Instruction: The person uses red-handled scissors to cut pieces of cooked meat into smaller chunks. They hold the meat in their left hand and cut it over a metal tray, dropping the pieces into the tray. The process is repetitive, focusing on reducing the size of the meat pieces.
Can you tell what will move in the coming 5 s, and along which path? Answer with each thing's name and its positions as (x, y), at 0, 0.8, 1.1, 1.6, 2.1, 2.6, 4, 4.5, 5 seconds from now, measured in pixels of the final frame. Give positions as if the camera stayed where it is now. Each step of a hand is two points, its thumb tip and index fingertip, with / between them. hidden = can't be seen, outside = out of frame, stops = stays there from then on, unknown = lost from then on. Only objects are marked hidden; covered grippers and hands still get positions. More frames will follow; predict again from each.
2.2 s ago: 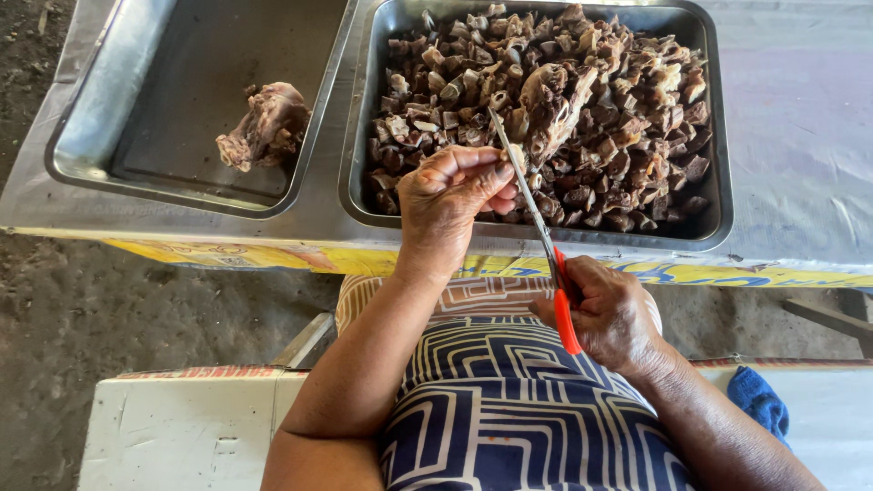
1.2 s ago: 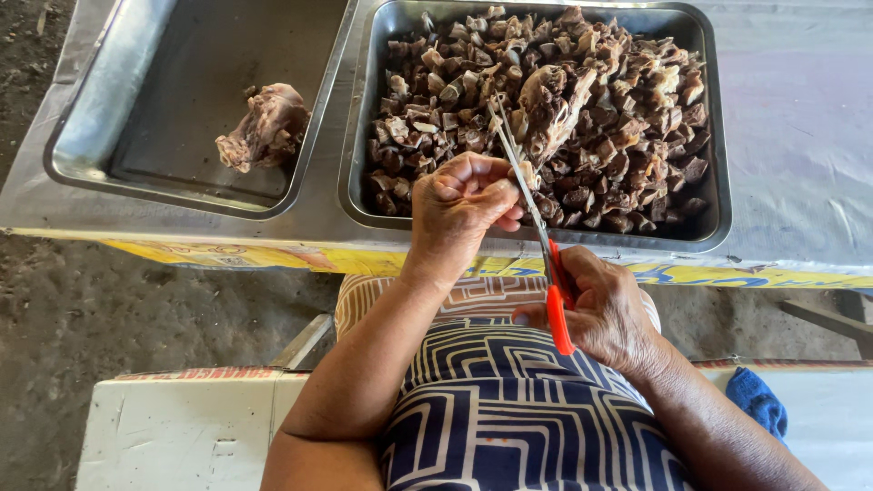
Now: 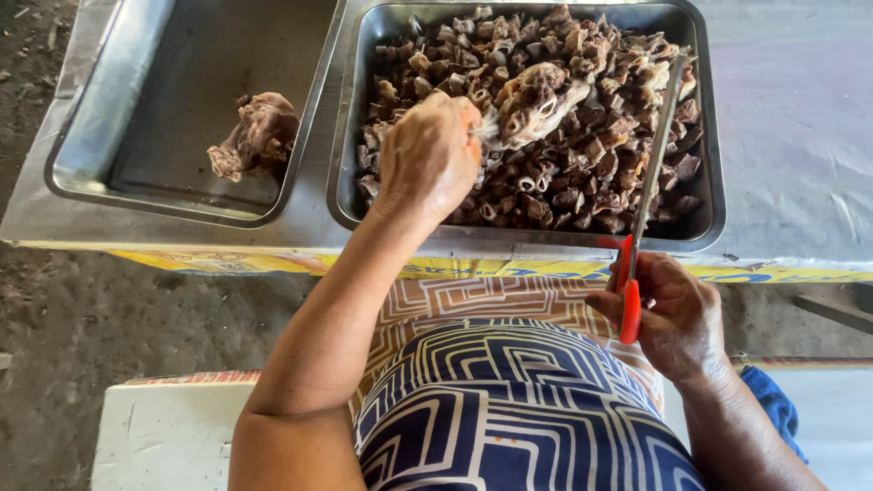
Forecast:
red-handled scissors: (640, 221) (538, 245) (525, 231) (520, 227) (572, 167) (616, 145) (653, 180) (644, 190) (624, 203)
large pale meat chunk: (537, 104) (535, 114) (527, 123) (523, 123) (575, 74) (609, 89) (631, 90) stops
small whitish meat scrap: hidden hidden hidden hidden hidden (535, 125) (433, 60) hidden hidden
left hand: (458, 128)/(464, 130) (477, 148)/(472, 154) (484, 169)/(477, 167) (497, 161)/(497, 144) (559, 90)/(560, 90) (537, 120)/(531, 115) (421, 32)/(429, 53) (431, 116)/(443, 103) (431, 151)/(413, 145)
right hand: (597, 298)/(612, 270) (577, 296)/(525, 292) (535, 296)/(522, 291) (543, 280)/(509, 279) (563, 256)/(553, 246) (626, 217)/(600, 220) (683, 263)/(628, 245) (655, 277)/(619, 260) (611, 290)/(604, 272)

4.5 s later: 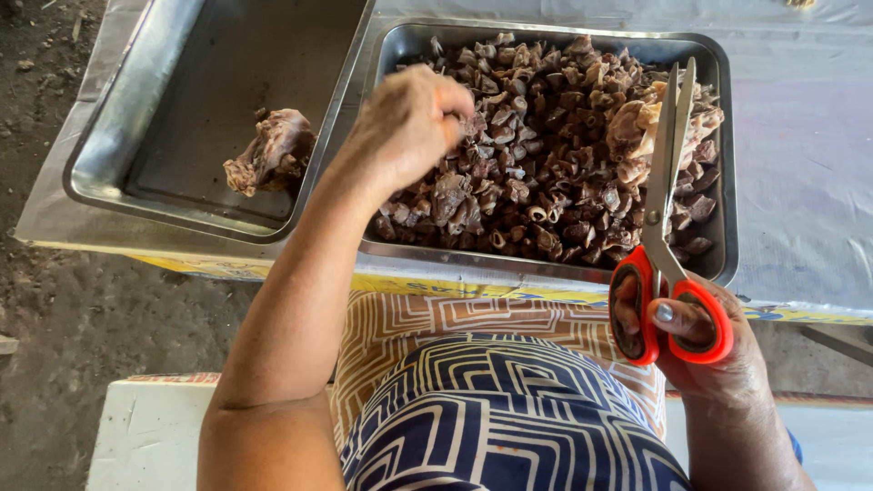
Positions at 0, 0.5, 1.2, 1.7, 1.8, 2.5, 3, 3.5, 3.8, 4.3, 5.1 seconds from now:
red-handled scissors: (655, 221) (635, 231) (604, 251) (581, 248) (583, 247) (589, 249) (582, 252) (593, 251) (596, 251) (581, 255) (572, 255)
brown meat piece with pale edge: (452, 198) (452, 198) (456, 147) (510, 170) (512, 166) (509, 175) (514, 176) (490, 159) (487, 163) (514, 180) (516, 176)
left hand: (445, 136)/(458, 123) (444, 170)/(426, 163) (450, 143)/(459, 127) (506, 189)/(513, 157) (511, 191)/(519, 162) (509, 187)/(510, 166) (517, 196)/(522, 172) (490, 170)/(492, 157) (475, 167)/(483, 144) (503, 192)/(514, 171) (510, 191)/(516, 169)
right hand: (663, 308)/(627, 287) (619, 318)/(612, 298) (581, 336)/(602, 288) (578, 321)/(619, 292) (580, 322)/(622, 311) (598, 317)/(633, 290) (580, 326)/(619, 307) (579, 333)/(605, 299) (578, 340)/(629, 293) (577, 325)/(614, 306) (566, 336)/(595, 317)

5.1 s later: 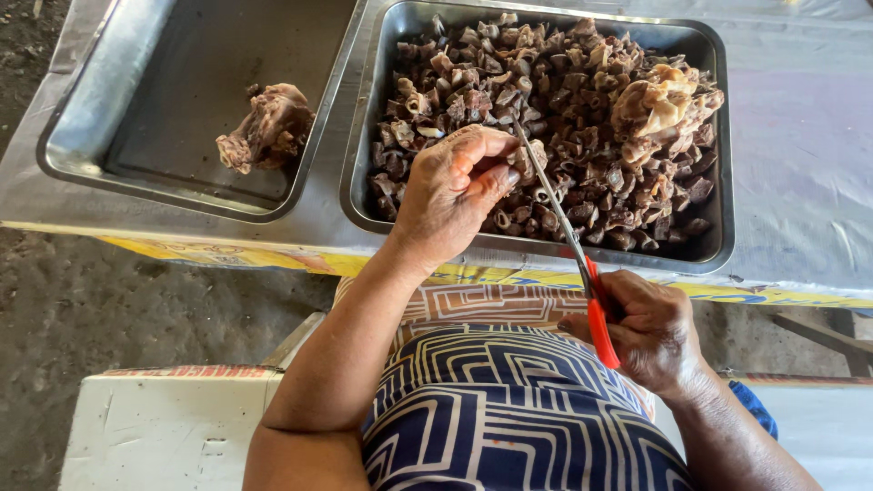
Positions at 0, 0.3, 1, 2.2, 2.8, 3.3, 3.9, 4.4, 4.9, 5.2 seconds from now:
red-handled scissors: (573, 241) (574, 241) (577, 244) (556, 247) (546, 272) (547, 249) (550, 246) (552, 248) (570, 235) (567, 242)
brown meat piece with pale edge: (522, 160) (529, 160) (474, 133) (495, 146) (506, 149) (518, 159) (510, 152) (480, 131) hidden hidden
small tan meat strip: hidden hidden hidden hidden hidden hidden hidden (520, 175) (543, 158) (534, 158)
left hand: (516, 175)/(522, 153) (511, 172)/(518, 156) (454, 126)/(455, 99) (472, 146)/(464, 114) (492, 149)/(490, 134) (506, 166)/(504, 139) (515, 159)/(509, 138) (480, 121)/(481, 115) (508, 177)/(502, 103) (531, 175)/(540, 133)
right hand: (567, 322)/(595, 302) (563, 324)/(592, 294) (573, 338)/(588, 300) (589, 327)/(556, 320) (628, 337)/(547, 336) (538, 330)/(552, 313) (530, 321)/(557, 294) (542, 334)/(549, 300) (597, 334)/(568, 301) (612, 333)/(575, 315)

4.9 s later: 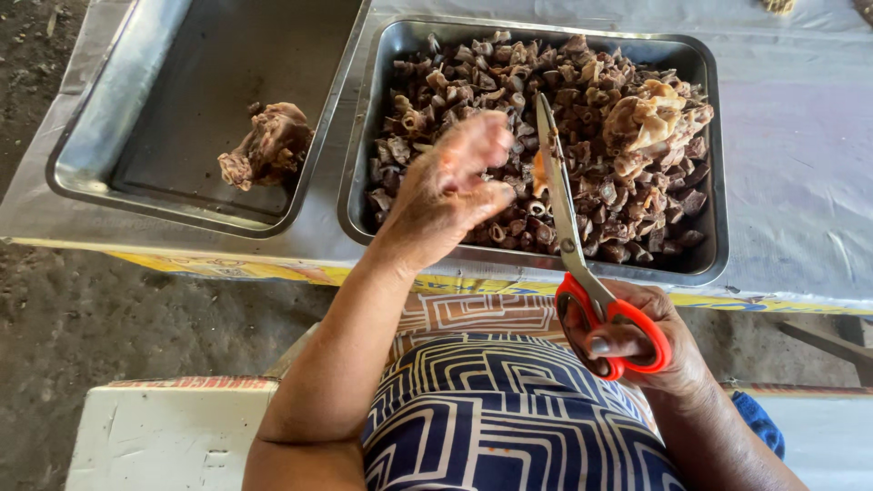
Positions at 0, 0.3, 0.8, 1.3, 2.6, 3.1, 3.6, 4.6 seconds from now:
red-handled scissors: (569, 247) (566, 254) (595, 257) (577, 262) (569, 251) (567, 242) (572, 238) (563, 259)
small tan meat strip: (540, 172) (531, 173) (496, 160) (531, 186) (528, 180) (529, 164) (551, 164) (545, 163)
left hand: (506, 191)/(500, 120) (528, 189)/(537, 148) (485, 153)/(495, 135) (517, 177)/(527, 170) (521, 180)/(522, 174) (521, 154)/(517, 149) (540, 172)/(547, 181) (521, 174)/(519, 199)
right hand: (596, 344)/(568, 311) (610, 344)/(575, 325) (589, 361)/(600, 316) (557, 349)/(603, 290) (560, 323)/(579, 298) (568, 321)/(573, 296) (570, 324)/(562, 297) (595, 338)/(553, 305)

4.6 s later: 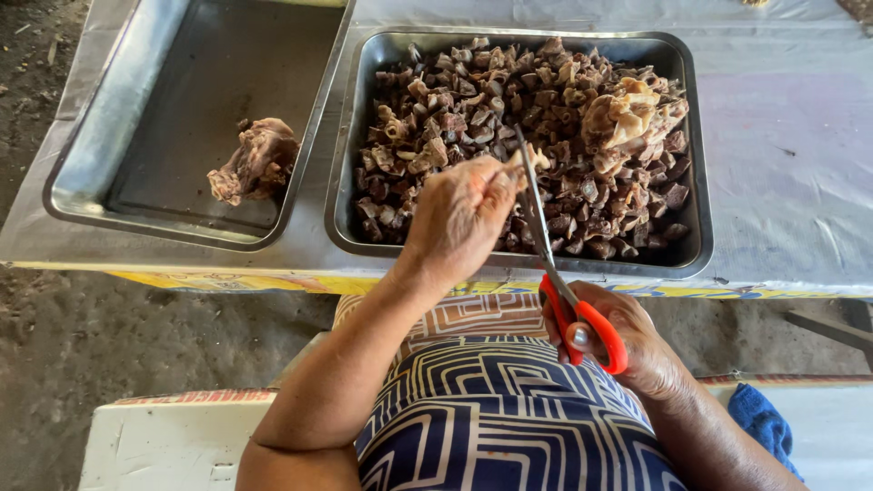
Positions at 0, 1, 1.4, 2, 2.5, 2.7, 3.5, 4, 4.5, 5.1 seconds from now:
red-handled scissors: (547, 256) (551, 247) (553, 249) (547, 247) (592, 242) (597, 248) (553, 275) (556, 262) (573, 262) (556, 255)
small tan meat strip: (527, 162) (543, 190) (549, 205) (522, 218) (530, 222) (521, 195) (532, 183) (514, 142) hidden hidden
small dark brown meat piece: hidden hidden hidden hidden (430, 128) (430, 128) (430, 128) (434, 130) (436, 131) (471, 145)
left hand: (502, 173)/(502, 198) (526, 211)/(504, 231) (525, 208)/(512, 220) (440, 106)/(446, 104) (521, 219)/(515, 220) (514, 186)/(511, 193) (519, 184)/(526, 175) (507, 136)/(515, 133) (434, 149)/(428, 117) (474, 163)/(475, 135)
right hand: (578, 334)/(540, 303) (554, 332)/(553, 302) (567, 331)/(543, 298) (609, 318)/(539, 309) (676, 294)/(583, 314) (663, 329)/(596, 329) (581, 348)/(544, 325) (580, 332)/(540, 305) (605, 337)/(554, 288) (544, 355)/(568, 323)

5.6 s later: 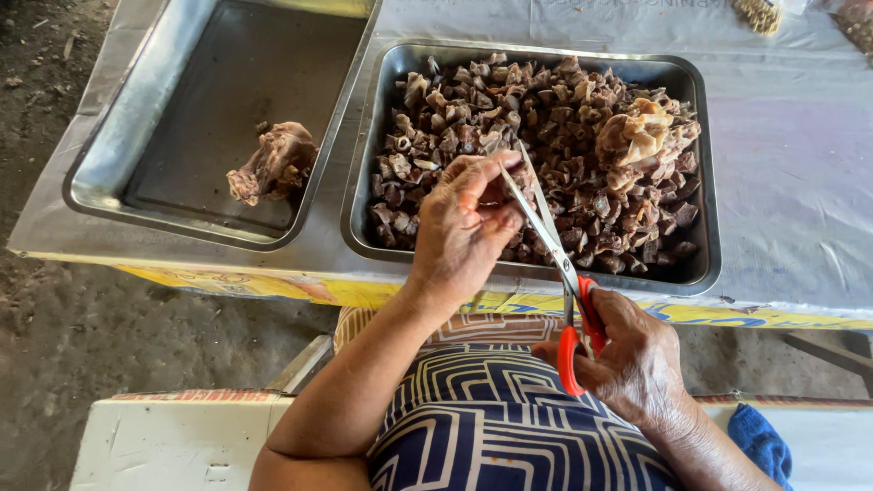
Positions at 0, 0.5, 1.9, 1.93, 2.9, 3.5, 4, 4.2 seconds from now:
red-handled scissors: (563, 263) (570, 253) (551, 250) (551, 250) (555, 254) (552, 259) stops
small dark brown meat piece: (510, 181) (523, 169) (520, 180) (519, 180) (454, 148) (517, 178) (514, 173) (521, 178)
left hand: (521, 204)/(521, 161) (516, 196)/(517, 149) (496, 202)/(504, 170) (494, 201)/(502, 171) (454, 163)/(456, 138) (504, 191)/(513, 179) stops
right hand: (539, 352)/(583, 297) (549, 325)/(599, 318) (541, 324)/(565, 304) (541, 328)/(562, 305) (568, 328)/(558, 307) (549, 344)/(557, 300) (553, 344)/(567, 304) (544, 355)/(568, 310)

